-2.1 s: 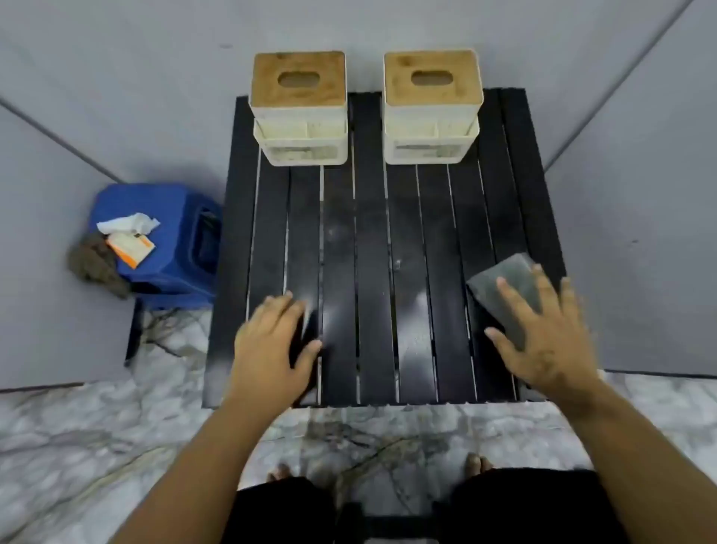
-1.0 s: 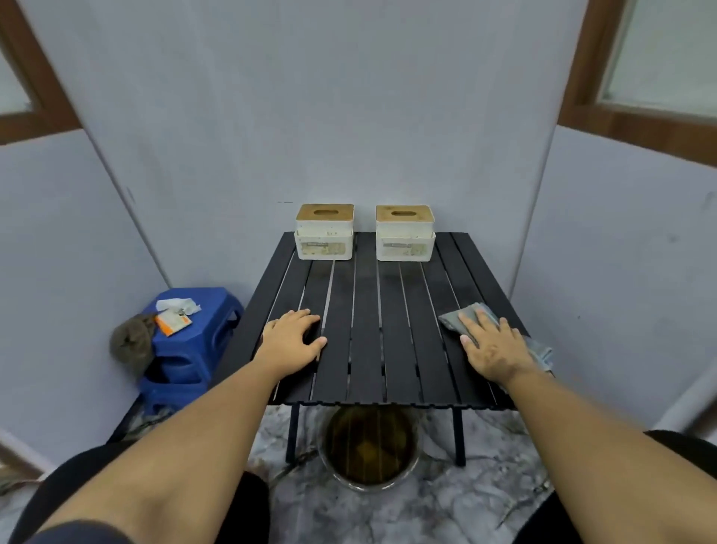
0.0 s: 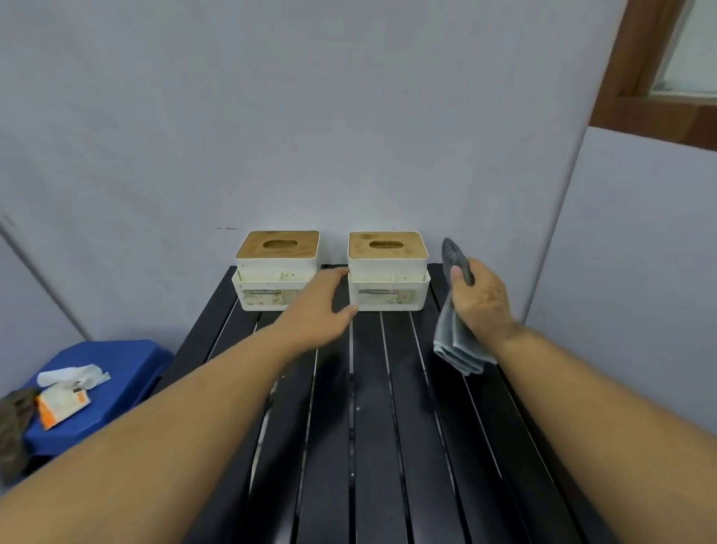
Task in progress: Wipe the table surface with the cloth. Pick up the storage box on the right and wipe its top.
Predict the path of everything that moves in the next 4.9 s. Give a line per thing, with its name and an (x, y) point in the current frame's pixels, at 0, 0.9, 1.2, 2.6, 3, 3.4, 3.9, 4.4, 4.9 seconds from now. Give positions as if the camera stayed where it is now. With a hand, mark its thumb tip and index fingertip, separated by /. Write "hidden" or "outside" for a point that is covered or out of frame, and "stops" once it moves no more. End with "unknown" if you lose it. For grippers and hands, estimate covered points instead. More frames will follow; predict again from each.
grey cleaning cloth: (457, 316) (423, 289) (436, 310) (435, 463) (414, 423) (410, 429) (384, 433) (362, 416) (332, 418)
white storage box with wooden lid: (388, 271) (385, 272) (391, 290) (341, 441) (340, 444) (342, 449) (340, 452) (337, 450) (330, 455)
left hand: (357, 305)/(349, 267) (373, 289)/(360, 258) (376, 311)/(363, 275) (292, 530)/(274, 442) (290, 530)/(270, 442) (278, 533)/(268, 459) (279, 534)/(277, 533) (278, 528)/(276, 527) (277, 530)/(269, 540)
right hand: (456, 270)/(454, 282) (396, 293)/(413, 246) (404, 315)/(424, 257) (401, 421)/(399, 381) (378, 423)/(378, 387) (390, 437)/(383, 397) (360, 440)/(352, 409) (332, 411)/(338, 376) (308, 449)/(294, 401)

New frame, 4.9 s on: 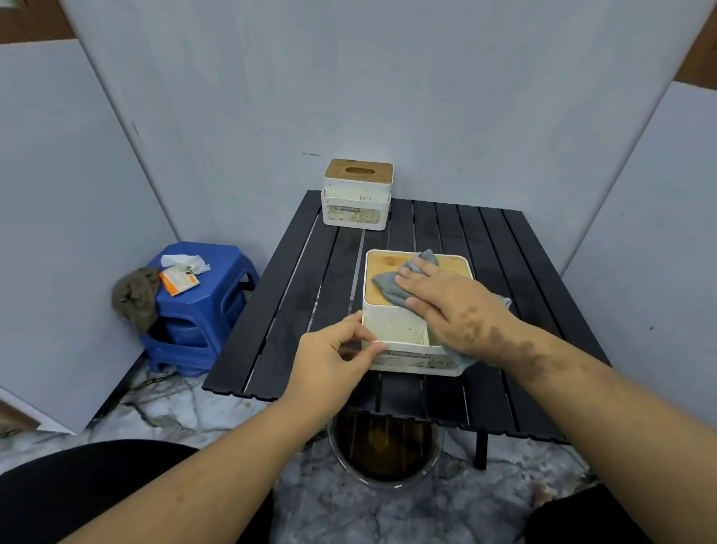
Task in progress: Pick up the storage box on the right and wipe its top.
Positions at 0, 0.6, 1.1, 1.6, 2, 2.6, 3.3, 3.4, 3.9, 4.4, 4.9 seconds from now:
grey cleaning cloth: (417, 289) (448, 304) (464, 312) (482, 312) (478, 291) (469, 282) (435, 290) (432, 290) (421, 284) (411, 269) (381, 277)
left hand: (381, 346)/(380, 345) (378, 346)/(375, 350) (417, 313)/(424, 293) (440, 295)/(448, 287) (429, 265)/(443, 242) (451, 265)/(427, 234) (395, 324)/(384, 306) (395, 348)/(381, 322) (380, 352)/(372, 344) (376, 349)/(372, 344) (377, 346)/(374, 329)
right hand: (408, 296)/(395, 270) (449, 293)/(428, 256) (466, 293)/(446, 279) (474, 281)/(461, 264) (489, 270)/(480, 242) (481, 240)/(481, 221) (419, 314)/(426, 261) (418, 314)/(420, 264) (414, 295)/(400, 264) (405, 276)/(393, 245) (372, 291)/(353, 258)

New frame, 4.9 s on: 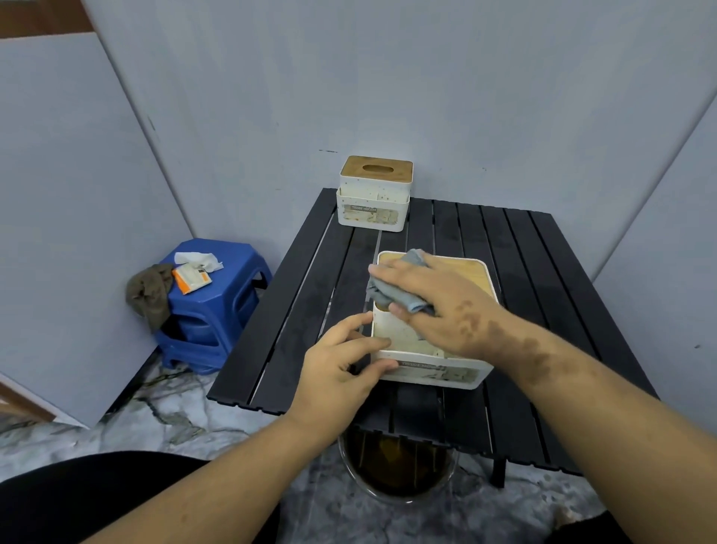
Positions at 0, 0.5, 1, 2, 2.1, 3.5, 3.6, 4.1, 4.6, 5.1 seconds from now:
grey cleaning cloth: (399, 287) (419, 258) (411, 269) (431, 267) (463, 261) (476, 309) (488, 299) (472, 303) (487, 297) (488, 283)
white storage box with wooden lid: (432, 321) (437, 323) (442, 323) (443, 320) (445, 320) (441, 321) (445, 321) (442, 321) (444, 321) (448, 322)
left hand: (392, 360)/(390, 342) (393, 359)/(396, 336) (398, 360)/(396, 305) (412, 360)/(403, 300) (412, 360)/(404, 300) stops
right hand: (389, 302)/(369, 265) (418, 265)/(403, 233) (410, 278)/(388, 248) (435, 275)/(406, 255) (464, 264)/(440, 244) (466, 314)/(452, 280) (480, 296)/(467, 269) (460, 315)/(446, 281) (474, 313)/(455, 284) (483, 286)/(465, 262)

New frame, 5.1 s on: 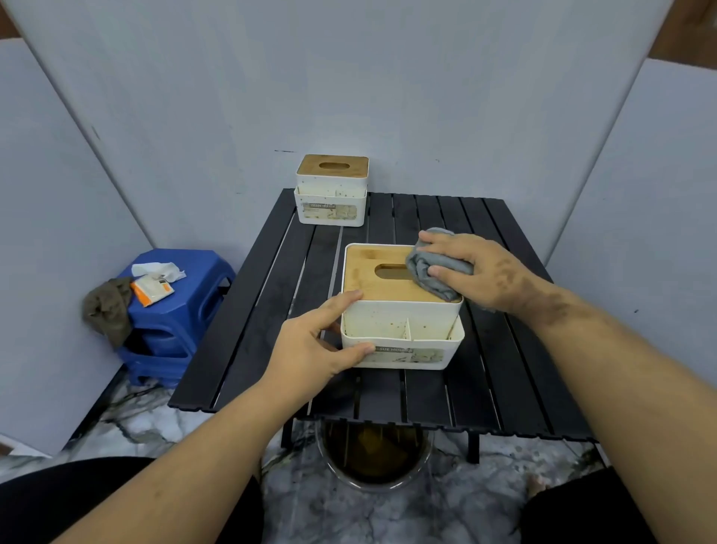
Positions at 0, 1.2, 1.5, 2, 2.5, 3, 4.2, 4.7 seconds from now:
grey cleaning cloth: (437, 267) (455, 273) (410, 293) (365, 277) (413, 287) (470, 259) (453, 280) (433, 286)
left hand: (371, 348)/(360, 292) (373, 350)/(363, 292) (373, 349)/(360, 289) (359, 338)/(357, 323) (358, 340)/(362, 325) (357, 341)/(363, 331) stops
right hand: (432, 270)/(415, 249) (458, 282)/(434, 259) (409, 298)/(386, 280) (361, 275)/(344, 264) (415, 323)/(397, 285) (464, 275)/(454, 239) (463, 308)/(449, 278) (411, 281)/(390, 260)

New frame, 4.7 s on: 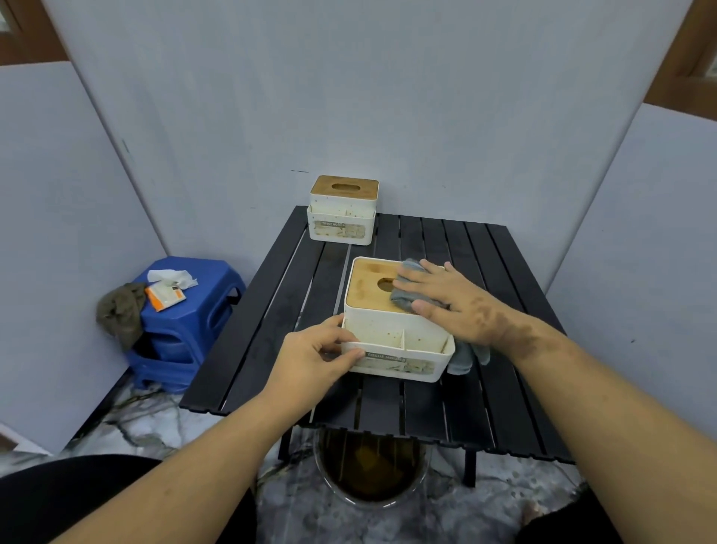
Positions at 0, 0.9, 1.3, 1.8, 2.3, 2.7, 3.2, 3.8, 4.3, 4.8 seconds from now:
grey cleaning cloth: (435, 305) (450, 321) (424, 316) (438, 315) (440, 311) (441, 308) (459, 318) (440, 319) (448, 317) (439, 321)
right hand: (414, 300)/(395, 278) (436, 314)/(423, 284) (405, 324)/(393, 295) (421, 331)/(413, 286) (417, 309)/(411, 274) (422, 300)/(414, 281) (447, 284)/(440, 269) (423, 311)/(422, 267) (440, 298)/(431, 268) (429, 307)/(419, 277)

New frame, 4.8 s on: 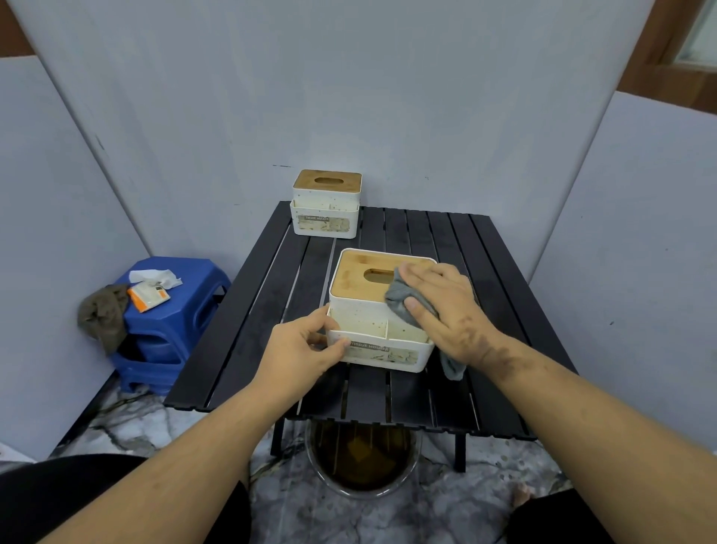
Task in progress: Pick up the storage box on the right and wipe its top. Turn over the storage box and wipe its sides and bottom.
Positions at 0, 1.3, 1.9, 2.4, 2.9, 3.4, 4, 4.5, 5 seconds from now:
grey cleaning cloth: (421, 308) (435, 352) (441, 344) (428, 290) (414, 293) (412, 295) (412, 285) (405, 332) (410, 336)
white storage box with wooden lid: (382, 310) (375, 312) (380, 313) (362, 303) (356, 303) (356, 302) (353, 304) stops
left hand: (347, 342)/(343, 347) (340, 257)/(353, 253) (371, 258)/(370, 239) (348, 325)/(361, 267) (340, 322)/(356, 267) (336, 294)/(330, 242) (340, 296)/(342, 236) (341, 298)/(343, 238) (341, 303)/(347, 241)
right hand: (411, 295)/(401, 266) (408, 279)/(397, 284) (418, 288)/(409, 282) (404, 284)/(396, 262) (400, 289)/(388, 260) (403, 288)/(391, 259) (416, 277)/(387, 254) (411, 330)/(379, 308) (425, 334)/(386, 320)

